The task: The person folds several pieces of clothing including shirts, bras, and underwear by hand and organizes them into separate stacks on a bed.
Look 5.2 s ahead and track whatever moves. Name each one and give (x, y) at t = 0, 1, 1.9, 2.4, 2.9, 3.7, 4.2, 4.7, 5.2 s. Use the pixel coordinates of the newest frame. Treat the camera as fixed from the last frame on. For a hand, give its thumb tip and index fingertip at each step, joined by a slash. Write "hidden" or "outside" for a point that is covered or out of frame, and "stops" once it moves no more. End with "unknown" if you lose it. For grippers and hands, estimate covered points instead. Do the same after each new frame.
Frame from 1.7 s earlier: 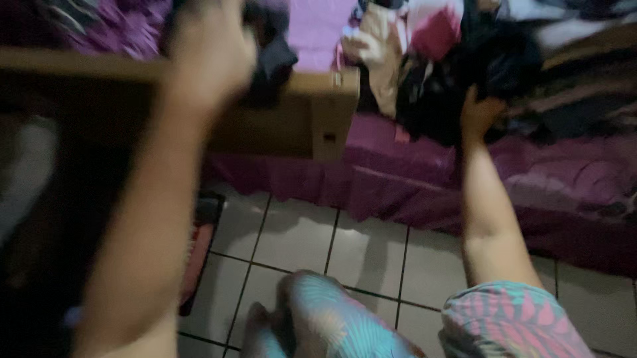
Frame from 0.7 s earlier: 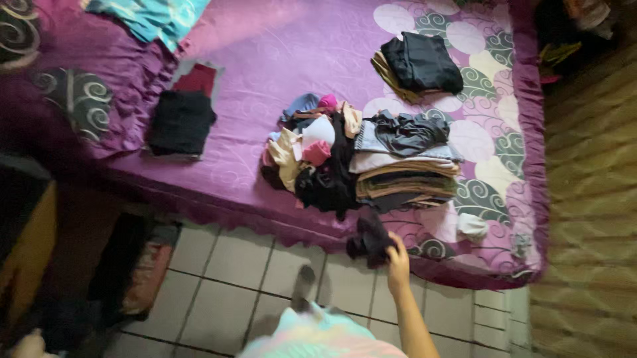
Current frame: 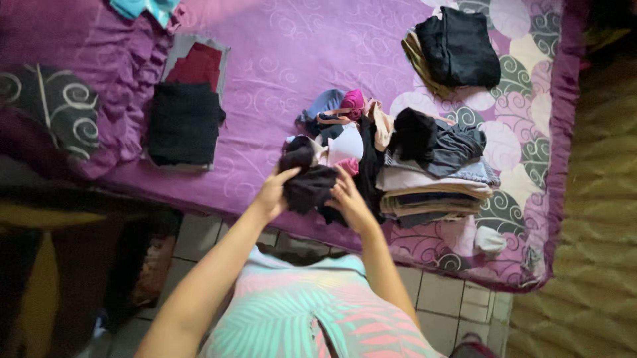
black underwear: (308, 182) (355, 156) (339, 166) (361, 148) (374, 124) (344, 147) (345, 145) (367, 150) (373, 141)
left hand: (294, 170)/(298, 160) (367, 135)/(360, 125) (296, 173)/(298, 183) (310, 125)/(323, 122) (311, 85)/(308, 69) (324, 162)/(328, 152) (324, 176)/(337, 170) (359, 130)/(363, 137) (376, 107)/(389, 107)
right hand: (338, 186)/(339, 171) (365, 149)/(371, 142) (371, 205)/(374, 204) (429, 166)/(439, 163) (456, 141)/(468, 141) (366, 170)/(372, 165) (350, 182)/(349, 168) (373, 158)/(373, 138) (384, 147)/(397, 122)

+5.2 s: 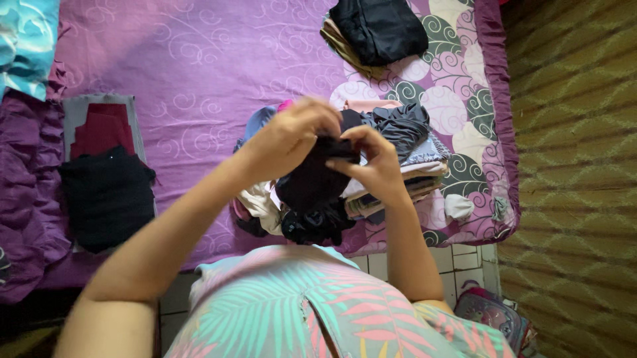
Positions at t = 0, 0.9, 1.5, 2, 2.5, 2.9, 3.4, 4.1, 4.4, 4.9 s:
black underwear: (315, 174) (300, 144) (309, 184) (358, 195) (330, 198) (316, 209) (308, 223) (281, 191) (221, 159) (214, 137)
bright pink underwear: (286, 105) (286, 105) (286, 105) (286, 105) (286, 105) (286, 105) (286, 105) (286, 105) (286, 105) (297, 92)
left hand: (306, 138)/(321, 137) (296, 106)/(291, 79) (289, 157)/(296, 131) (342, 193)/(335, 176) (327, 197)/(327, 183) (320, 206)/(316, 191) (307, 191)/(299, 174) (274, 178)/(281, 178) (205, 149)/(205, 148) (229, 139)/(224, 120)
right hand: (330, 171)/(337, 140) (297, 189)/(298, 162) (370, 194)/(360, 182) (381, 171)/(399, 169) (358, 183)/(353, 176) (323, 219)/(320, 183) (322, 226)/(314, 194) (290, 205)/(292, 166) (308, 161)/(308, 154) (293, 114)/(299, 108)

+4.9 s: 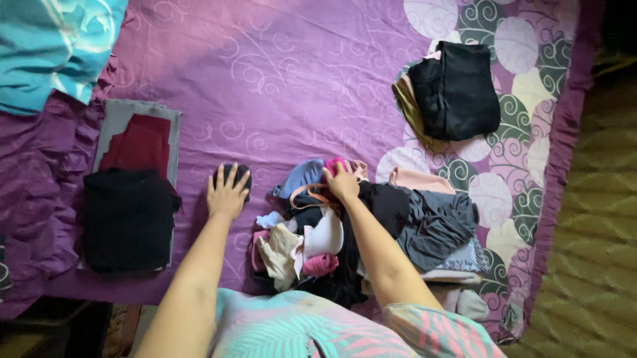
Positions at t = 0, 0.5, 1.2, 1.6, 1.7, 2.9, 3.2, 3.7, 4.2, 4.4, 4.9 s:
bright pink underwear: (336, 167) (291, 183) (266, 254) (277, 266) (282, 269) (200, 183) (216, 183) (220, 176) (207, 210) stops
blue bra: (301, 178) (301, 178) (301, 178) (301, 178) (301, 178) (301, 178) (301, 178) (297, 163) (298, 178) (319, 204) (339, 278)
left hand: (248, 185)/(247, 165) (270, 176)/(276, 168) (259, 235)/(261, 221) (271, 252)/(269, 239) (274, 258)/(263, 238) (208, 195)/(195, 192) (241, 200)/(223, 186) (235, 206)/(228, 179) (228, 239)/(218, 224) (265, 231)/(250, 209) (305, 351)/(313, 287)
right hand: (322, 170)/(331, 162) (306, 190)/(310, 174) (272, 253)/(279, 237) (283, 262)/(288, 240) (284, 262)/(286, 242) (304, 245)/(313, 226) (320, 241)/(325, 228) (275, 196)/(267, 176) (288, 208)/(297, 204) (319, 256)/(330, 251) (364, 349)/(379, 356)

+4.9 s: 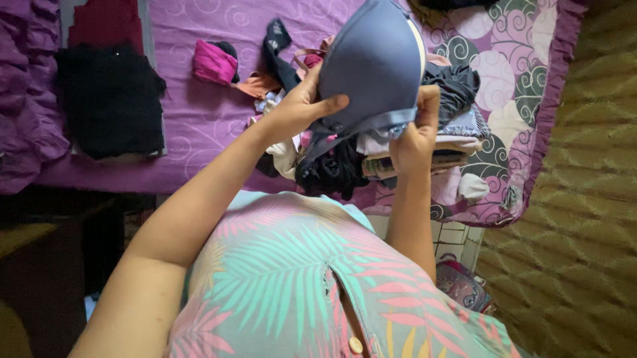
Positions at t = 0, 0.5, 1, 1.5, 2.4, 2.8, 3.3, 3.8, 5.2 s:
blue bra: (370, 68) (338, 91) (310, 95) (345, 86) (339, 111) (307, 135) (273, 4) (250, 12) (250, 12)
white bra: (322, 101) (322, 101) (322, 101) (322, 101) (322, 101) (322, 101) (322, 101) (322, 101) (362, 125)
left hand: (344, 104)/(347, 65) (329, 138)/(328, 78) (316, 99)/(316, 87) (287, 94)/(304, 101) (323, 128)/(314, 92) (305, 126)/(308, 117) (191, 114)/(180, 109) (191, 136)/(179, 133) (362, 168)/(361, 123)
right hand: (402, 106)/(417, 109) (379, 118)/(385, 106) (388, 97)/(389, 96) (359, 117)/(357, 104) (366, 124)/(348, 108) (330, 139)/(324, 115) outside (281, 11)/(289, 11) (354, 150)/(369, 121)

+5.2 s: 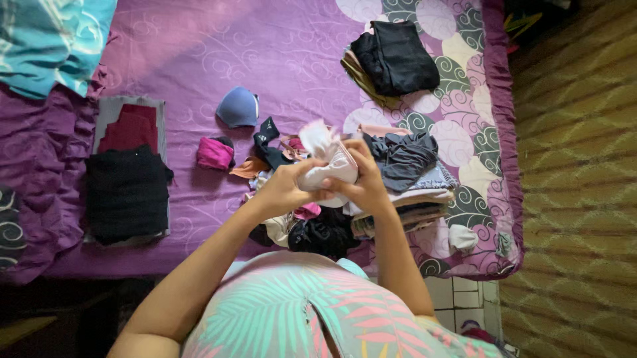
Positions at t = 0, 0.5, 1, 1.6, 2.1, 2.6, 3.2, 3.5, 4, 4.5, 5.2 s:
white bra: (326, 164) (311, 175) (305, 189) (283, 172) (254, 184) (232, 94) (210, 84) (213, 85) (206, 85) (220, 99) (220, 99)
dark navy underwear with white print: (268, 144) (268, 144) (268, 144) (268, 144) (268, 144) (268, 144) (268, 144) (268, 144) (268, 144) (260, 145) (237, 170)
left hand: (330, 198)/(325, 162) (296, 169)/(305, 159) (291, 188)/(293, 159) (270, 177)/(271, 162) (254, 180)/(250, 169) (162, 218)/(133, 216) (180, 213)/(157, 210) (174, 216)/(156, 214) (178, 212)/(160, 208) (194, 213)/(178, 206) (256, 158)/(254, 148)
right hand: (323, 185)/(332, 161) (344, 182)/(314, 167) (325, 194)/(317, 175) (304, 181)/(294, 168) (280, 177)/(264, 172) (249, 91)/(247, 89) (207, 95)/(212, 77) (217, 111)/(218, 86) (213, 112)/(210, 78) (267, 158)/(271, 149) (283, 182)/(283, 172)

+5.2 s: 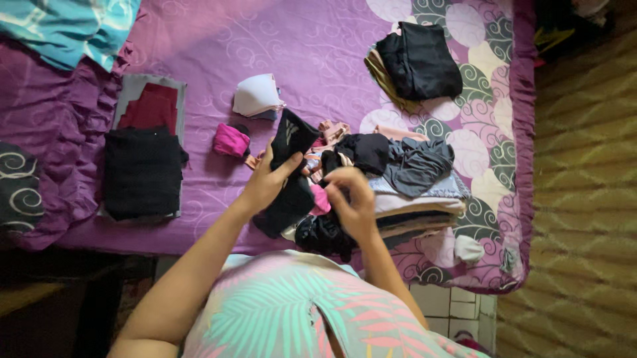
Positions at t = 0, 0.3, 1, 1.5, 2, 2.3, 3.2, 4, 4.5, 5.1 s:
dark navy underwear with white print: (288, 169) (321, 189) (325, 199) (312, 224) (302, 164) (308, 193) (317, 235) (298, 242) (297, 208) (255, 118)
left hand: (298, 158)/(295, 148) (314, 175)/(328, 171) (321, 187)/(313, 181) (330, 172)/(333, 178) (286, 135)/(272, 116) (272, 152)/(272, 132) (304, 217)/(310, 204) (297, 206)/(293, 204) (298, 207)/(295, 182) (253, 129)/(253, 130)
right hand: (326, 185)/(327, 174) (335, 176)/(347, 157) (332, 198)/(338, 185) (332, 206)/(327, 192) (295, 220)/(295, 187) (381, 195)/(378, 190) (336, 233)/(319, 221) (306, 247)/(304, 228) (304, 186)/(317, 173) (304, 166)/(313, 147)

